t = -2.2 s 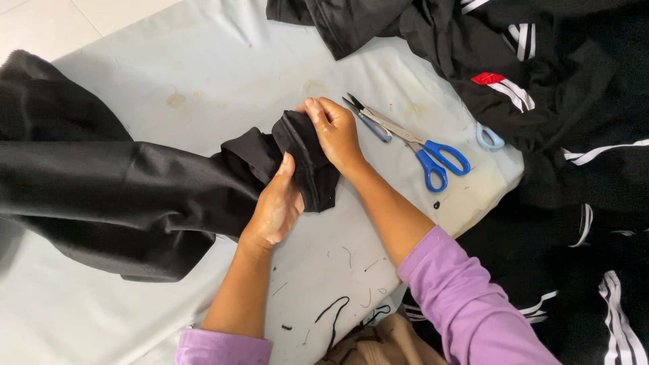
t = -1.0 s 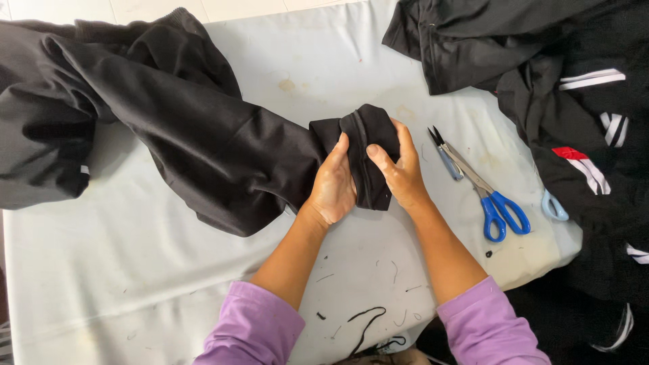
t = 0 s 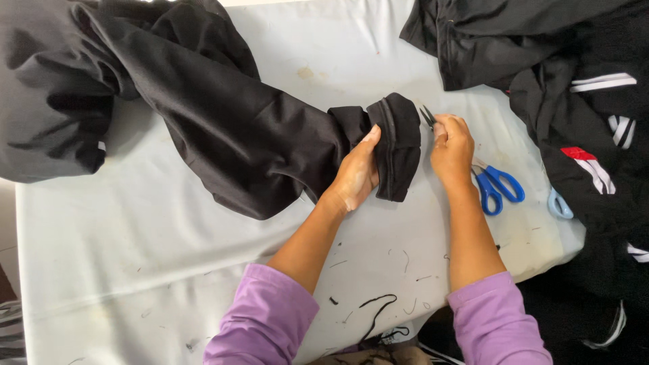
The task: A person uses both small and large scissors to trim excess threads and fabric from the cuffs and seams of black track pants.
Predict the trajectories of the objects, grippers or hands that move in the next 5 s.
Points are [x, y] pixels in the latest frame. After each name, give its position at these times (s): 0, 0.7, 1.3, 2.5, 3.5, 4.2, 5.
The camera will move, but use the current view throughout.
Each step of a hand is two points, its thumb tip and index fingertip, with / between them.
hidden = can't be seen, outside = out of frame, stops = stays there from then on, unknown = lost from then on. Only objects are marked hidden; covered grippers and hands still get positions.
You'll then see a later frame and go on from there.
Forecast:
black track pants: [193, 106] [228, 117] [232, 119] [223, 118] [222, 119] [220, 122] [220, 124]
large blue-handled scissors: [487, 176] [499, 172] [513, 238] [429, 222] [427, 215] [433, 222] [438, 211]
small thread snips: [431, 121] [452, 133] stops
left hand: [381, 127]/[392, 123] [379, 136]/[393, 129] [403, 160]/[407, 150] [400, 170]/[406, 157] [402, 180]/[414, 151] [404, 181]/[413, 146] [413, 188]/[416, 145]
right hand: [439, 124]/[435, 120] [485, 193]/[495, 171] [519, 268]/[534, 256] [418, 253]/[450, 243] [416, 245]/[444, 241] [422, 247]/[450, 245] [430, 238]/[453, 236]

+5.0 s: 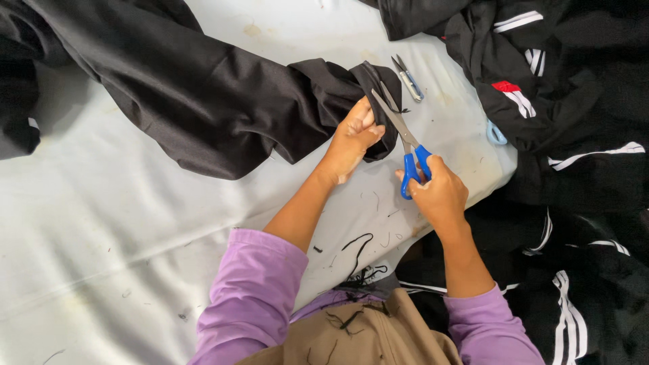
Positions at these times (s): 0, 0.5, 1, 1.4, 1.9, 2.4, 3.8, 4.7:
large blue-handled scissors: [410, 143] [411, 141] [410, 143] [414, 146] [414, 144] [423, 138] [410, 168] [424, 161]
left hand: [384, 126]/[382, 85] [385, 131]/[375, 83] [387, 131]/[377, 82] [387, 135]/[374, 81] [389, 140]/[378, 87] [392, 141]/[387, 94] [366, 107]/[365, 86] [383, 128]/[385, 101]
right hand: [402, 177]/[422, 171] [401, 172]/[424, 169] [401, 175]/[423, 172] [408, 177]/[429, 183] [407, 175]/[432, 183] [391, 167]/[416, 155] [400, 200]/[423, 190] [418, 189]/[437, 190]

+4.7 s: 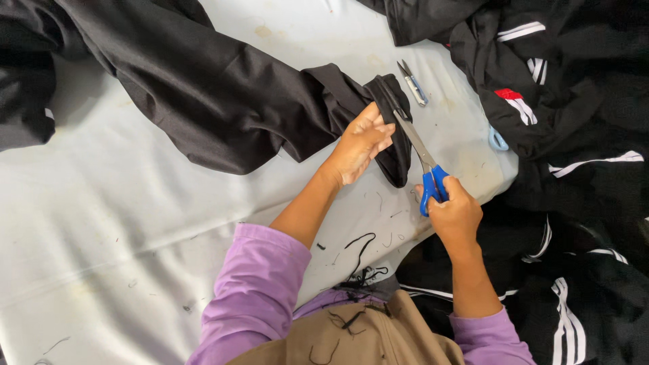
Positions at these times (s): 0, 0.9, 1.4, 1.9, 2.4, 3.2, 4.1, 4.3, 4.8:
large blue-handled scissors: [427, 164] [424, 158] [428, 161] [425, 158] [425, 152] [424, 159] [486, 135] stops
left hand: [387, 130]/[390, 104] [403, 146]/[399, 99] [396, 131]/[394, 94] [400, 135]/[398, 99] [398, 148]/[400, 123] [392, 153]/[399, 137] [352, 124]/[368, 118] [330, 117]/[332, 120] [319, 111]/[324, 116]
right hand: [420, 191]/[439, 193] [420, 189]/[437, 181] [438, 196]/[444, 197] [438, 195]/[441, 199] [427, 187]/[432, 180] [415, 183]/[431, 197] [402, 157]/[399, 143] [401, 150]/[394, 149] [385, 196]/[378, 197]

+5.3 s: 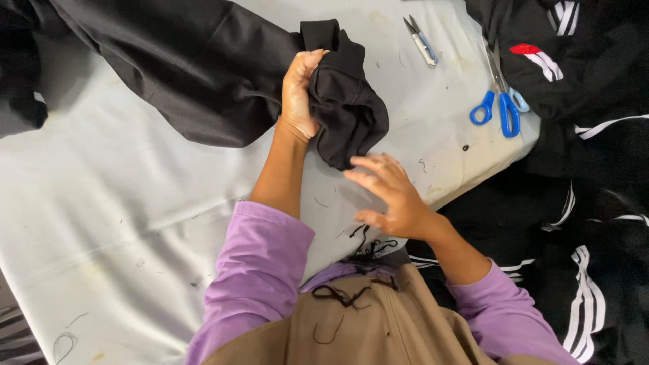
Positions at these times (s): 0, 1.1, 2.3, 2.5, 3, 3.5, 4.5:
black track pants: [182, 59] [168, 28] [149, 30] [150, 30] [163, 25] [161, 27] [161, 32]
left hand: [319, 54]/[327, 56] [384, 115]/[389, 98] [276, 51]/[277, 31] [291, 43]/[290, 21] [319, 47]/[320, 27] [329, 46]/[333, 31] [316, 64]/[323, 53]
right hand: [355, 215]/[348, 175] [455, 8]/[402, 2] [395, 42]/[371, 55] [378, 57]/[363, 71] [421, 41]/[397, 50] [378, 76]/[372, 68] [427, 57]/[425, 51]

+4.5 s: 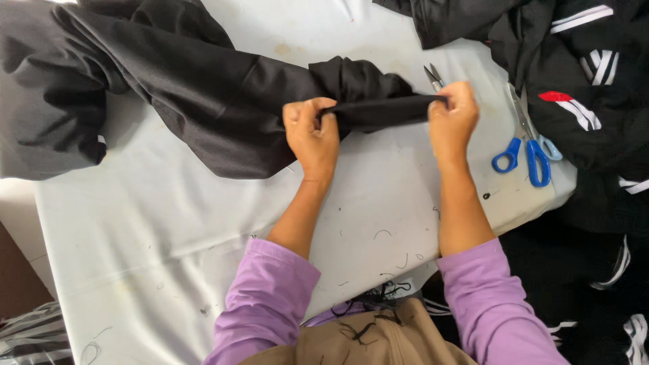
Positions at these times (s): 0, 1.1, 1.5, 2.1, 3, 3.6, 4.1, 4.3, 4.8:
black track pants: [193, 89] [193, 97] [197, 100] [192, 91] [229, 90] [327, 62] [302, 71] stops
left hand: [326, 113]/[331, 105] [242, 93]/[243, 76] outside outside [130, 174]/[107, 146] [392, 129]/[388, 118] [334, 114]/[330, 87] [389, 145]/[386, 100] [415, 141]/[415, 89]
right hand: [440, 103]/[438, 98] [382, 99]/[383, 96] [382, 96]/[382, 88] [381, 95]/[382, 84] [377, 101]/[387, 94] [402, 74]/[395, 69] [385, 97]/[384, 95] [394, 127]/[394, 126] [368, 118]/[372, 119]

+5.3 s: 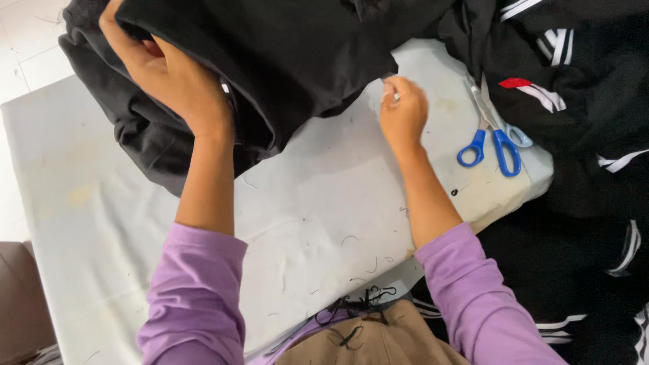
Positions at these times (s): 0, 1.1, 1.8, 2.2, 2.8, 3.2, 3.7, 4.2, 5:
black track pants: [264, 71] [240, 109] [243, 108] [235, 114] [244, 121] [244, 124] [238, 127] [243, 124] [245, 125]
small thread snips: [396, 96] [331, 137] [347, 119] [357, 111] [365, 103] [370, 93] [373, 94] [370, 94] [343, 133]
left hand: [150, 18]/outside [262, 133]/[261, 121] [265, 130]/[264, 116] [272, 153]/[274, 120] [278, 139]/[286, 130] [284, 141]/[290, 152] [279, 146]/[282, 134] [281, 146]/[281, 132] [300, 142]/[306, 160]
right hand: [392, 93]/[385, 84] [308, 142]/[314, 134] [334, 126]/[327, 117] [328, 117]/[324, 108] [345, 115]/[353, 124] [343, 105]/[350, 110] [344, 98]/[363, 115] [343, 97]/[354, 114] [310, 138]/[308, 136]

